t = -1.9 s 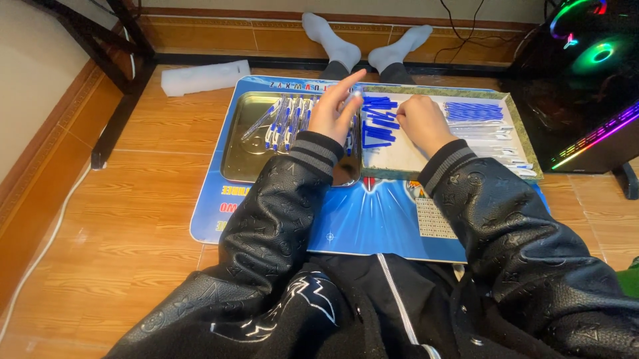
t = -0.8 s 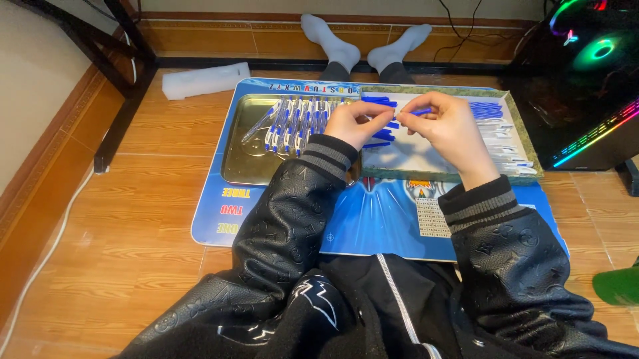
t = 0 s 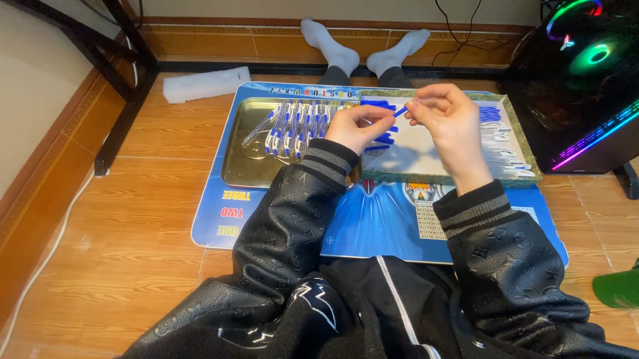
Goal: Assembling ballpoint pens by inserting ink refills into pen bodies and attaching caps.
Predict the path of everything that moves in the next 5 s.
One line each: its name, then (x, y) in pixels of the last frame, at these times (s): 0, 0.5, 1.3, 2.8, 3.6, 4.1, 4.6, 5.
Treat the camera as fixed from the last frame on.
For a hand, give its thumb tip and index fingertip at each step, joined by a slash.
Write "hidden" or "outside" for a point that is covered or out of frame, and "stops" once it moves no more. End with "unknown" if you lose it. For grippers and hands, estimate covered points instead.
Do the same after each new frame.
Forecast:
clear pen body with white clip: (367, 122) (377, 103) hidden (255, 112) (229, 73) (263, 118) (269, 120) hidden
left hand: (395, 120)/(392, 113) (388, 106)/(383, 102) (275, 120)/(269, 121) (258, 119)/(249, 116) (239, 81)/(234, 76) (253, 124)/(253, 121) (262, 129)/(258, 134) (256, 109)/(254, 115)
right hand: (410, 105)/(414, 92) (415, 96)/(400, 95) (412, 108)/(398, 110) (409, 119)/(397, 120) (406, 124)/(393, 125) (414, 122)/(402, 123) (465, 139)/(464, 136) (470, 153)/(471, 151)

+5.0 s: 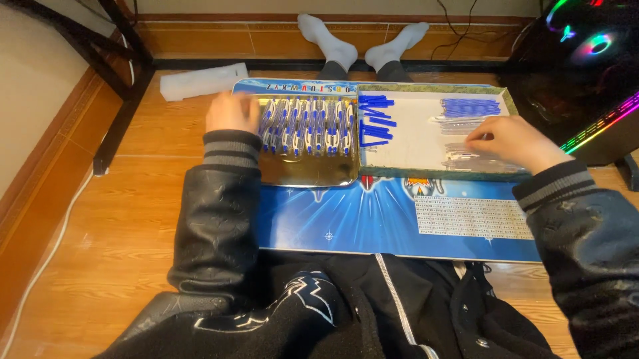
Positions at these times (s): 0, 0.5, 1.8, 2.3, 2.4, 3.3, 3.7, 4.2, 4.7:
clear pen body with white clip: hidden hidden (277, 59) (304, 62) (305, 62) (298, 75) (351, 115) stops
left hand: (255, 104)/(252, 111) (367, 104)/(370, 100) (286, 76)/(298, 85) (290, 80)/(305, 84) (291, 80)/(305, 82) (303, 72)/(317, 76) (368, 109)/(374, 101) stops
right hand: (470, 149)/(471, 146) (467, 150)/(471, 148) (384, 139)/(383, 138) (366, 124)/(365, 119) (364, 123)/(363, 117) (368, 93)/(368, 86) (378, 107)/(373, 100) (376, 106)/(367, 100) (444, 92)/(442, 90)

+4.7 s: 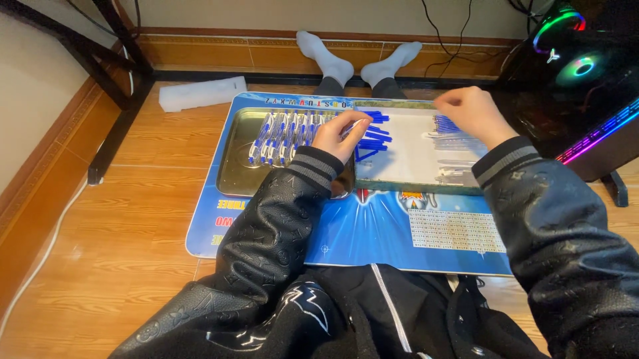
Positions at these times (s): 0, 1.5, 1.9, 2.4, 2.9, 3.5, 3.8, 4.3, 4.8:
right hand: (438, 105)/(436, 104) (389, 131)/(383, 126) (401, 123)/(395, 120) (389, 129)/(383, 118) (387, 143)/(388, 133) (387, 139)/(382, 132) (390, 139)/(376, 117) (388, 114)/(385, 106) (386, 112)/(382, 101)

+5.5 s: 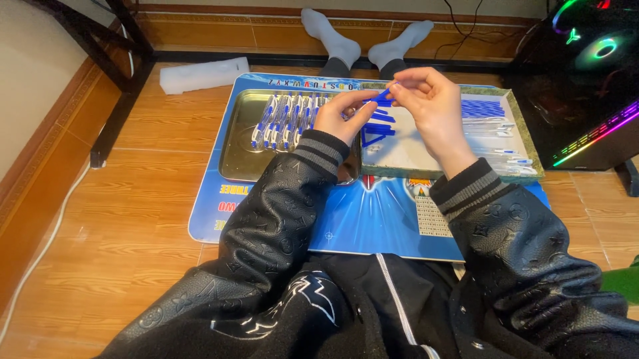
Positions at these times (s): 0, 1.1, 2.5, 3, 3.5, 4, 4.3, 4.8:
clear pen body with white clip: (352, 109) (357, 108) (254, 100) (263, 104) hidden hidden hidden hidden
clear pen body with white clip: hidden hidden hidden hidden hidden hidden (483, 158) (461, 101)
left hand: (376, 105)/(376, 93) (374, 107)/(372, 103) (253, 110)/(252, 103) (265, 109)/(263, 113) (264, 107)/(264, 108) (299, 86)/(300, 81) (343, 104)/(348, 98) (359, 107)/(363, 101)
right hand: (393, 87)/(397, 76) (382, 100)/(377, 101) (388, 120)/(378, 111) (438, 122)/(431, 115) (447, 155)/(448, 150) (464, 151)/(461, 147) (465, 155)/(464, 150) (457, 118)/(455, 113)

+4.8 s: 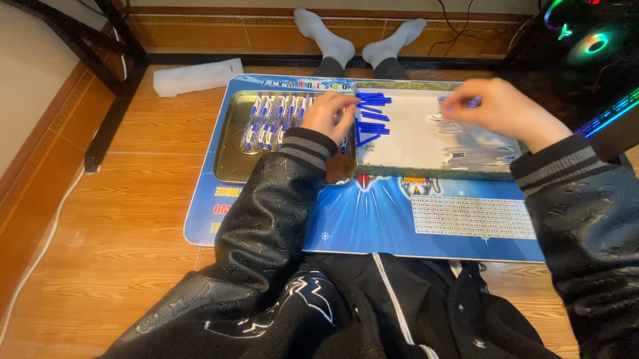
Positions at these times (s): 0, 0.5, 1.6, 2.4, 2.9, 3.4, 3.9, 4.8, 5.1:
clear pen body with white clip: (454, 102) (379, 74) (331, 74) (357, 125) (355, 123) (350, 120) stops
left hand: (353, 110)/(357, 103) (357, 97)/(352, 82) (336, 82)/(337, 71) (370, 126)/(369, 123) (367, 122)/(368, 121) (369, 114)/(372, 113) (366, 109)/(368, 107) (362, 113)/(362, 111) (360, 111)/(362, 111)
right hand: (450, 119)/(449, 114) (397, 133)/(396, 124) (382, 164)/(384, 166) (383, 121)/(379, 135) (384, 122)/(379, 121) (400, 104)/(399, 114) (459, 105)/(463, 101) (405, 112)/(402, 106) (398, 111)/(393, 112)

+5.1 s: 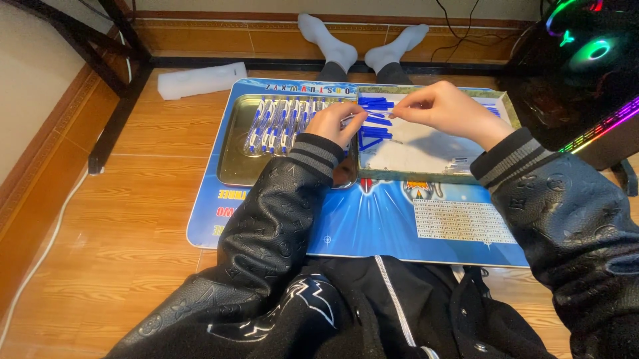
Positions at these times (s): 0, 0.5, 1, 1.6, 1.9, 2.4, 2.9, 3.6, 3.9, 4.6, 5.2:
clear pen body with white clip: (348, 120) (358, 123) (351, 121) (352, 121) (344, 115) (346, 117) (346, 119) (343, 114) (349, 113) (340, 90) (217, 109)
blue pen plunger: hidden hidden hidden (376, 102) (366, 102) (390, 99) (388, 98) (373, 101) (370, 103) hidden hidden
left hand: (362, 113)/(364, 112) (374, 122)/(374, 118) (368, 113)/(366, 113) (367, 115)/(366, 112) (360, 109)/(360, 107) (367, 109)/(370, 103) (370, 111)/(371, 106) (364, 111)/(366, 106) (366, 110)/(364, 106) (347, 92)/(343, 90) (227, 108)/(221, 103)
right hand: (400, 113)/(395, 114) (385, 96)/(377, 103) (377, 124)/(378, 120) (386, 112)/(374, 101) (377, 105)/(370, 98) (378, 111)/(374, 102) (376, 110)/(374, 103) (383, 97)/(377, 88) (377, 102)/(375, 103) (400, 106)/(388, 104) (407, 108)/(394, 108)

